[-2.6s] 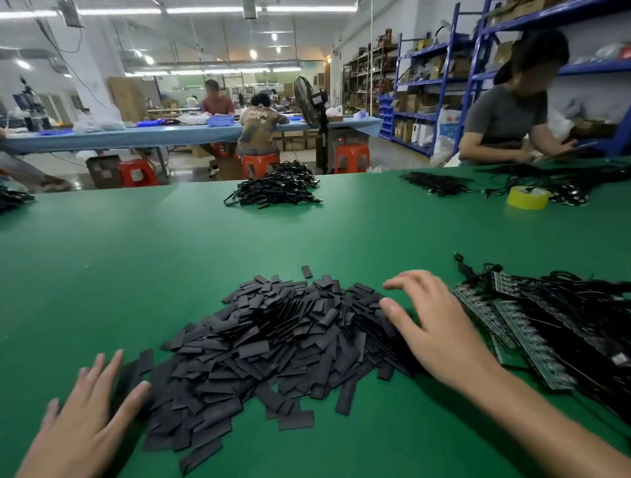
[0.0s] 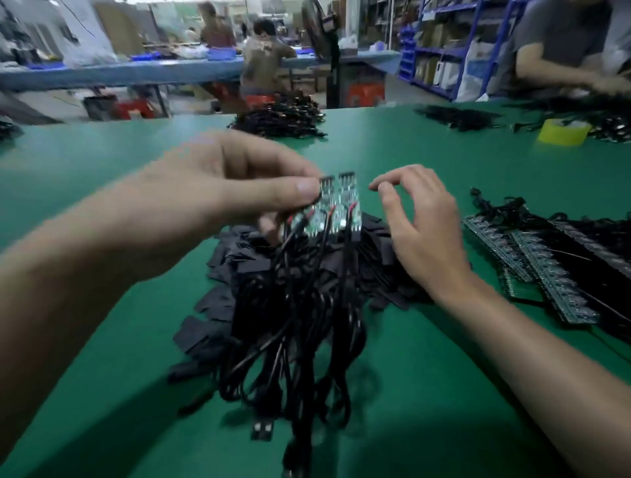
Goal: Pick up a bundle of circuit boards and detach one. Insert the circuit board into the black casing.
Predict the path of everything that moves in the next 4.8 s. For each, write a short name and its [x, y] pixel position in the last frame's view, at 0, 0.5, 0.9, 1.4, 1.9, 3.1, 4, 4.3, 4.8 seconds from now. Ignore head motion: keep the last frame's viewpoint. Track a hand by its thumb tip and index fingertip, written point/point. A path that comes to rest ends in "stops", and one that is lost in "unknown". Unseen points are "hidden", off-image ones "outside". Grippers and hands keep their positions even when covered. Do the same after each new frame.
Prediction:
bundle of circuit boards with cables: [320, 217] [311, 264] [304, 279] [304, 285] [317, 275] [340, 240] [377, 303] hidden hidden
circuit board with USB cable: hidden hidden hidden hidden [288, 284] [274, 265] [275, 268] [271, 262] [314, 268]
left hand: [324, 195]/[325, 194] [293, 269]/[300, 268] [290, 291]/[295, 290] [288, 300]/[297, 292] [284, 291]/[298, 286] [293, 296]/[286, 273] [284, 276]/[286, 277] [271, 273]/[265, 270] [273, 298]/[290, 291]
right hand: [388, 184]/[380, 190] [311, 257]/[310, 268] [302, 285]/[310, 290] [300, 296]/[296, 295] [303, 287]/[293, 283] [330, 247]/[340, 245] [363, 289]/[375, 272] [275, 285]/[273, 297] [314, 270]/[341, 294]

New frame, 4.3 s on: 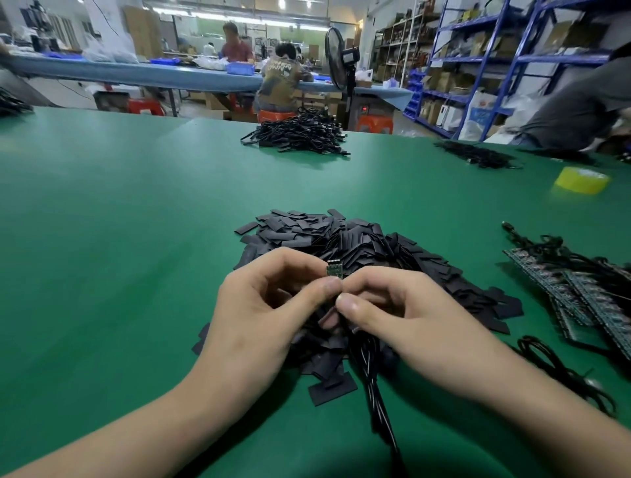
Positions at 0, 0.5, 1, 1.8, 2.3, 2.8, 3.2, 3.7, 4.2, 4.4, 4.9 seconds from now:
circuit board with USB cable: [335, 273] [378, 285] [374, 292] [365, 302] [363, 314] [365, 320] [359, 330] [362, 308] [357, 304] [356, 299] [348, 287]
black casing sleeve: hidden hidden [350, 314] [340, 294] [339, 309] [342, 317] [347, 330] [336, 306] [340, 303] [338, 298] [343, 278]
left hand: [340, 285]/[331, 281] [318, 315]/[337, 308] [340, 306]/[349, 302] [340, 300]/[342, 287] [338, 311]/[343, 296] [340, 319]/[346, 305] [354, 338]/[355, 316] [346, 312]/[349, 295] [346, 309]/[355, 297] [346, 304]/[351, 283] [365, 321]/[345, 253]
right hand: [335, 299]/[329, 314] [382, 287]/[404, 318] [357, 318]/[365, 322] [378, 299]/[382, 328] [372, 310]/[391, 336] [371, 312]/[389, 341] [360, 325]/[369, 354] [374, 311]/[375, 313] [370, 310]/[372, 307] [369, 307]/[373, 306] [365, 313]/[358, 307]

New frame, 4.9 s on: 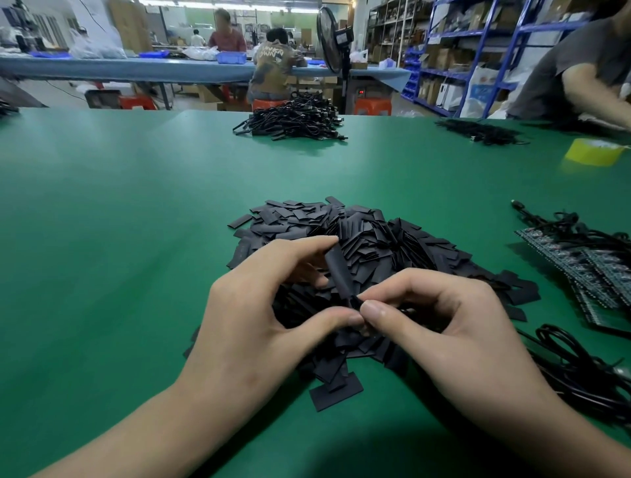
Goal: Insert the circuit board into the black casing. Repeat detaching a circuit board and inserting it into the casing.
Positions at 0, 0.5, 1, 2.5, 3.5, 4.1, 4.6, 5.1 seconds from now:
bundle of circuit boards with cables: hidden hidden hidden [452, 316] [378, 314] [392, 296] [442, 284] hidden
circuit board with USB cable: [346, 281] [343, 290] [328, 277] [399, 198] stops
black casing sleeve: [340, 271] [338, 282] [313, 261] [364, 193] stops
circuit board with USB cable: hidden hidden hidden hidden hidden [381, 319] [368, 306] [425, 281]
left hand: [368, 319]/[341, 243] [355, 314]/[336, 256] [337, 293]/[313, 239] [357, 322]/[354, 309] [366, 321]/[375, 333] [366, 317]/[380, 327] [360, 303]/[362, 299] [368, 350]/[338, 320]
right hand: [367, 309]/[359, 303] [358, 314]/[363, 313] [363, 319]/[371, 321] [437, 321]/[473, 306] [384, 316]/[381, 325] [385, 310]/[383, 320] [396, 285]/[385, 287] [428, 299]/[432, 325]

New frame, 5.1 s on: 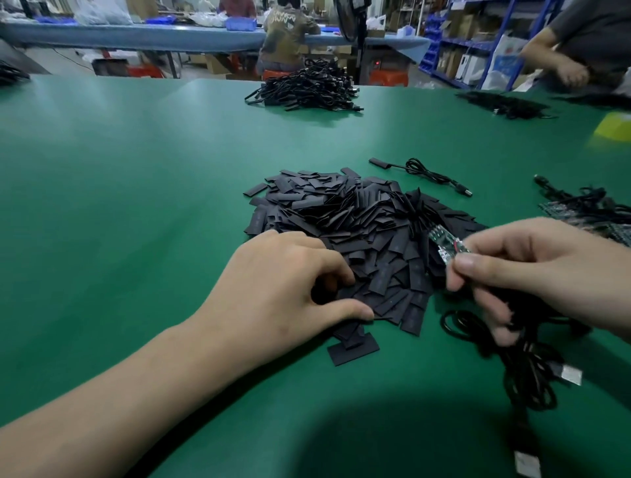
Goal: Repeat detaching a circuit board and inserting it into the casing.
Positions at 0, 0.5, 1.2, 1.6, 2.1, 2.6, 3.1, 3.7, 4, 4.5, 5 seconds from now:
circuit board with USB cable: [449, 244] [389, 238] [404, 247] [398, 257] [397, 277] [396, 282] [390, 266] [392, 259] [388, 265] [385, 256] [376, 255]
black casing sleeve: hidden [366, 283] [359, 261] [360, 260] [368, 276] [379, 282] [366, 267] [370, 263] [370, 268] [360, 246] [364, 241]
left hand: [388, 309]/[356, 283] [377, 296]/[371, 269] [369, 269]/[363, 254] [367, 269]/[362, 257] [368, 270]/[362, 262] [379, 289]/[380, 270] [377, 277]/[379, 251] [375, 267]/[379, 250] [378, 271]/[382, 252] [372, 254]/[361, 212] [394, 271]/[363, 208]
right hand: [452, 259]/[451, 289] [380, 252]/[413, 272] [417, 238]/[421, 281] [410, 245]/[421, 291] [403, 262]/[412, 305] [399, 268]/[400, 314] [403, 269]/[402, 266] [410, 260]/[405, 258] [404, 265]/[400, 265] [398, 265]/[403, 279] [401, 264]/[389, 272]

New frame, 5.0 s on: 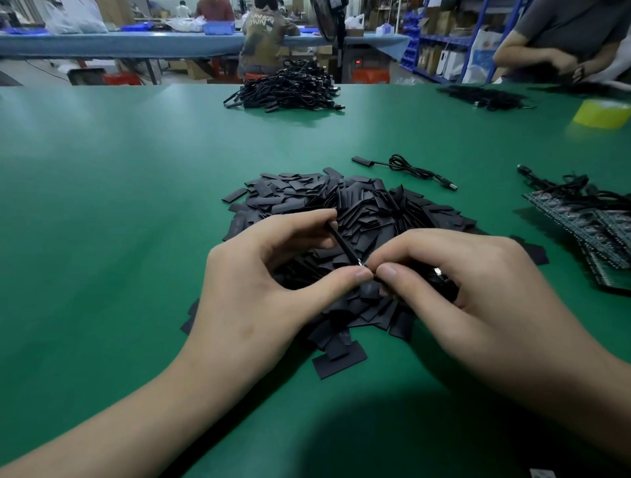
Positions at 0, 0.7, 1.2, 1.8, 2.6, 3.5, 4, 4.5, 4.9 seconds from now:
bundle of circuit boards with cables: [442, 248] [442, 248] [442, 248] [442, 248] [385, 257] [379, 292] [403, 268] hidden hidden
circuit board with USB cable: [356, 258] [358, 258] [365, 233] [390, 172] stops
black casing sleeve: [343, 243] [349, 241] [318, 212] [360, 161] stops
circuit board with USB cable: hidden hidden hidden hidden hidden hidden [371, 284] [353, 266] [376, 246]
left hand: [375, 274]/[340, 209] [357, 267]/[339, 206] [334, 236]/[292, 176] [382, 301]/[345, 306] [375, 275]/[371, 271] [381, 290]/[365, 323] [376, 276]/[366, 313] [364, 266]/[342, 290] [367, 265]/[326, 290]
right hand: [383, 266]/[371, 276] [378, 276]/[366, 278] [393, 255]/[392, 242] [389, 147]/[399, 139] [393, 266]/[410, 274] [383, 275]/[379, 314] [396, 245]/[410, 294] [424, 251]/[462, 264] [384, 267]/[374, 292]

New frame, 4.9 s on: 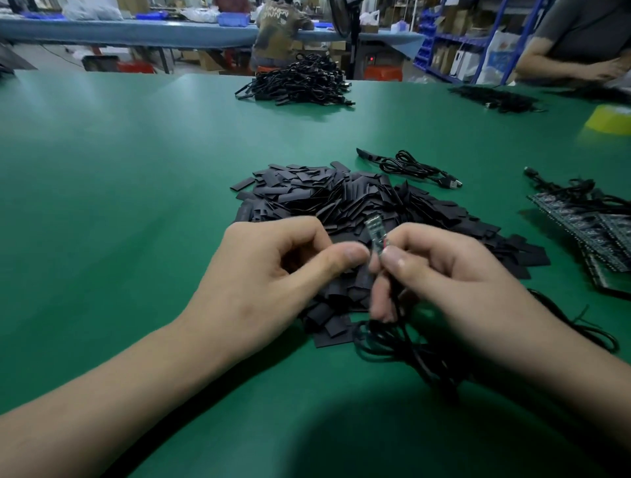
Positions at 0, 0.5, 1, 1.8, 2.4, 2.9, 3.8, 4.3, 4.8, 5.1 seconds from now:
circuit board with USB cable: [378, 235] [385, 241] [383, 250] [381, 261] [380, 273] [379, 291] [380, 265] [379, 268] [381, 263] [382, 259]
black casing sleeve: hidden hidden [360, 276] [350, 258] [351, 269] [365, 291] [354, 265] [353, 267] [355, 262] [357, 259]
left hand: [368, 250]/[328, 274] [359, 298]/[330, 284] [381, 289]/[373, 271] [355, 268]/[359, 248] [359, 271]/[358, 255] [370, 298]/[371, 276] [360, 267]/[367, 251] [364, 274]/[371, 253] [364, 267]/[368, 247] [362, 262]/[368, 241]
right hand: [384, 254]/[374, 278] [386, 261]/[395, 272] [379, 275]/[370, 284] [393, 260]/[411, 297] [389, 272]/[416, 301] [374, 288]/[394, 316] [393, 266]/[395, 268] [397, 272]/[395, 270] [399, 266]/[398, 266] [397, 263]/[394, 256]

